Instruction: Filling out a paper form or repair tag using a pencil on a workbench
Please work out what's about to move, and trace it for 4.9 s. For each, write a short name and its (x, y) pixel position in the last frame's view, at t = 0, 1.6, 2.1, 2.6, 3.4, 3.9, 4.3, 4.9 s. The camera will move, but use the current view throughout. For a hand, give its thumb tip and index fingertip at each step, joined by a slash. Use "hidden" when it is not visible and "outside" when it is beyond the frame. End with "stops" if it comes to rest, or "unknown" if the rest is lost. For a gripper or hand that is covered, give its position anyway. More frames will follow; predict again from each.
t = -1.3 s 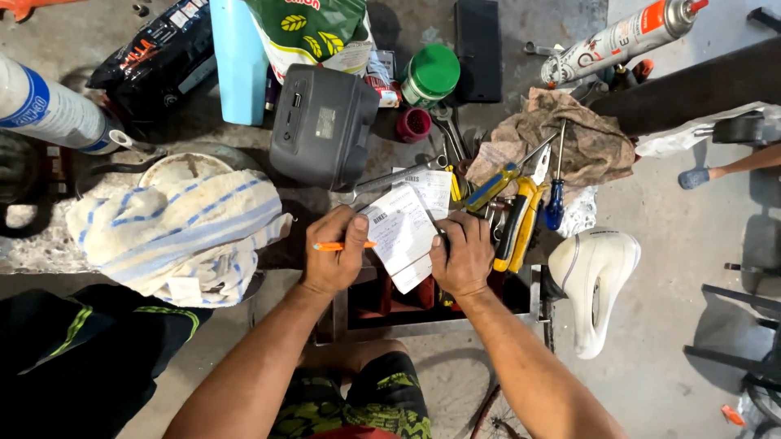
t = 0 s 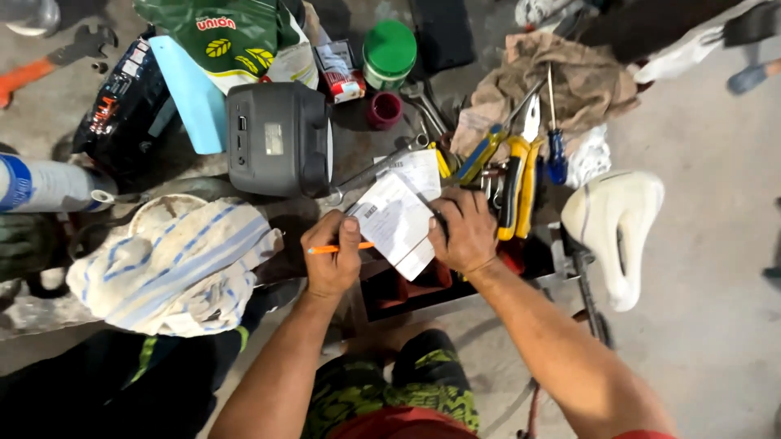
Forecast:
orange pen: (338, 248) hidden hidden hidden (365, 210) (386, 199) (389, 203) (396, 221)
white paper repair form: (394, 226) (388, 225) (400, 198) (411, 170) (412, 225) (419, 225) stops
right hand: (430, 219)/(433, 205) (410, 221)/(413, 200) (407, 187)/(409, 157) (404, 202)/(404, 179) (437, 219)/(449, 210) (443, 209)/(451, 208) (443, 210)/(449, 207) (446, 215)/(454, 212)

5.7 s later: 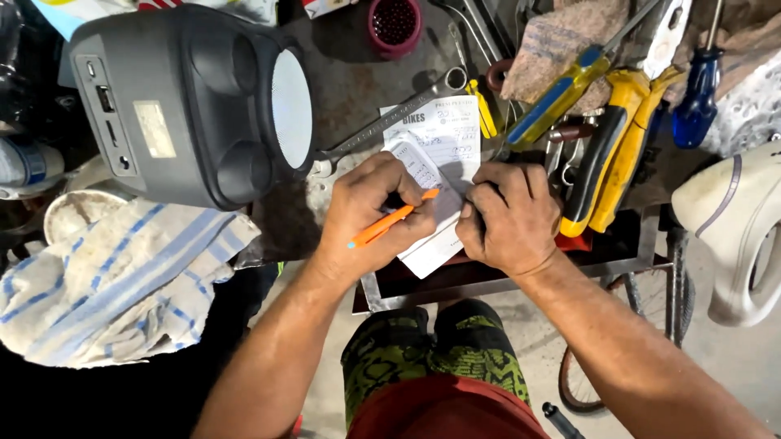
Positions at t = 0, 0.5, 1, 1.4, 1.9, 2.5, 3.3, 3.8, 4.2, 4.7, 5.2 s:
orange pen: (393, 218) (391, 222) (379, 226) (380, 228) (387, 227) (369, 227) (380, 241) (384, 249) (390, 246) (384, 241) (383, 261)
left hand: (430, 204)/(408, 205) (431, 209)/(407, 209) (418, 202)/(395, 211) (415, 202)/(394, 211) (423, 206)/(403, 210) (416, 208)/(392, 216) (403, 205)/(388, 220) (408, 213)/(393, 227) (415, 217)/(400, 229) (410, 221)/(394, 226) (417, 228)/(399, 235)
right hand: (466, 206)/(474, 201) (466, 206)/(474, 199) (466, 204)/(475, 199) (465, 206)/(475, 201) (466, 206)/(476, 202) (467, 205)/(476, 199) (465, 204)/(472, 195) (463, 199)/(472, 191) (464, 200)/(472, 189) (468, 192)/(478, 175) (471, 190)/(477, 169)

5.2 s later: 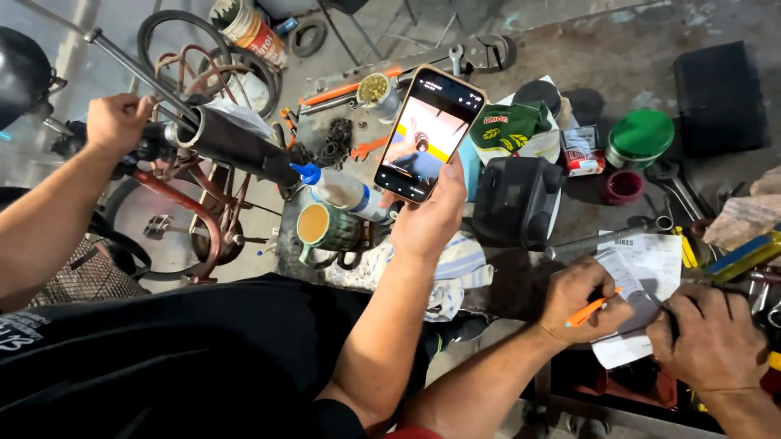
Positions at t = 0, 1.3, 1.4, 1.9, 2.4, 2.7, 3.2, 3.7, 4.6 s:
orange pen: (592, 309) (592, 290) (580, 288) (554, 283) (567, 286) (568, 286) (586, 300) (585, 301) (568, 290)
left hand: (625, 293)/(612, 290) (621, 282)/(611, 279) (607, 281)/(597, 277) (583, 280)/(570, 276) (593, 279)/(579, 278) (596, 281)/(580, 280) (615, 300)/(603, 294) (613, 297)/(600, 293) (593, 283)/(582, 281)

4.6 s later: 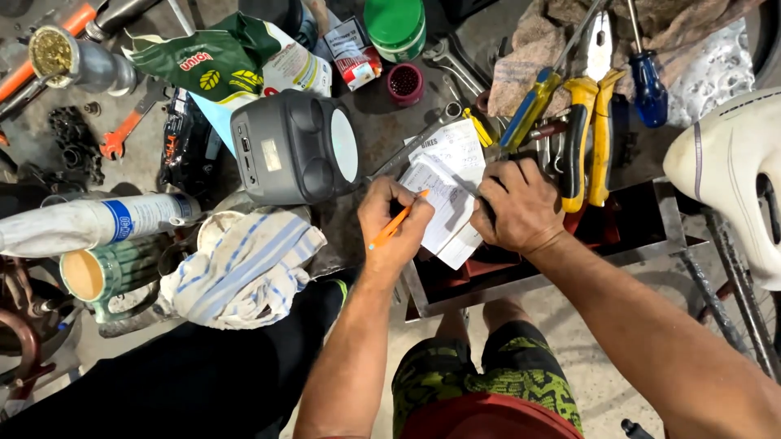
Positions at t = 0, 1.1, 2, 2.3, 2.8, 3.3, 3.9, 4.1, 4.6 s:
orange pen: (398, 219) (399, 220) (401, 221) (403, 221) (409, 223) (408, 221) (382, 226) (394, 221) (404, 251)
left hand: (418, 200)/(406, 204) (420, 199)/(407, 207) (424, 200)/(411, 207) (426, 203)/(413, 211) (433, 211)/(419, 214) (436, 211)/(422, 212) (385, 227)/(363, 204) (388, 238)/(380, 227) (419, 238)/(417, 230)
right hand: (475, 200)/(487, 191) (476, 201)/(487, 191) (476, 201)/(488, 191) (476, 201)/(489, 192) (475, 201)/(488, 193) (475, 201)/(487, 192) (477, 206)/(489, 196) (472, 221)/(488, 202) (486, 223)/(495, 206)

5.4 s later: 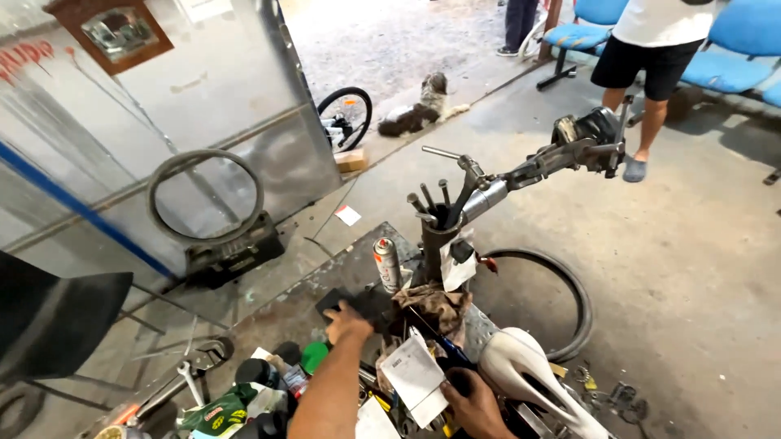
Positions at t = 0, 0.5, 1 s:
white paper repair form: (415, 379) (423, 398) (389, 388)
black phone in a flip case: (338, 309) (393, 361) (427, 418)
left hand: (373, 320)/(341, 305) (386, 413)/(375, 357) outside/(396, 403)
right hand: (444, 384)/(447, 374) (426, 375)/(429, 347) (444, 436)/(445, 395)

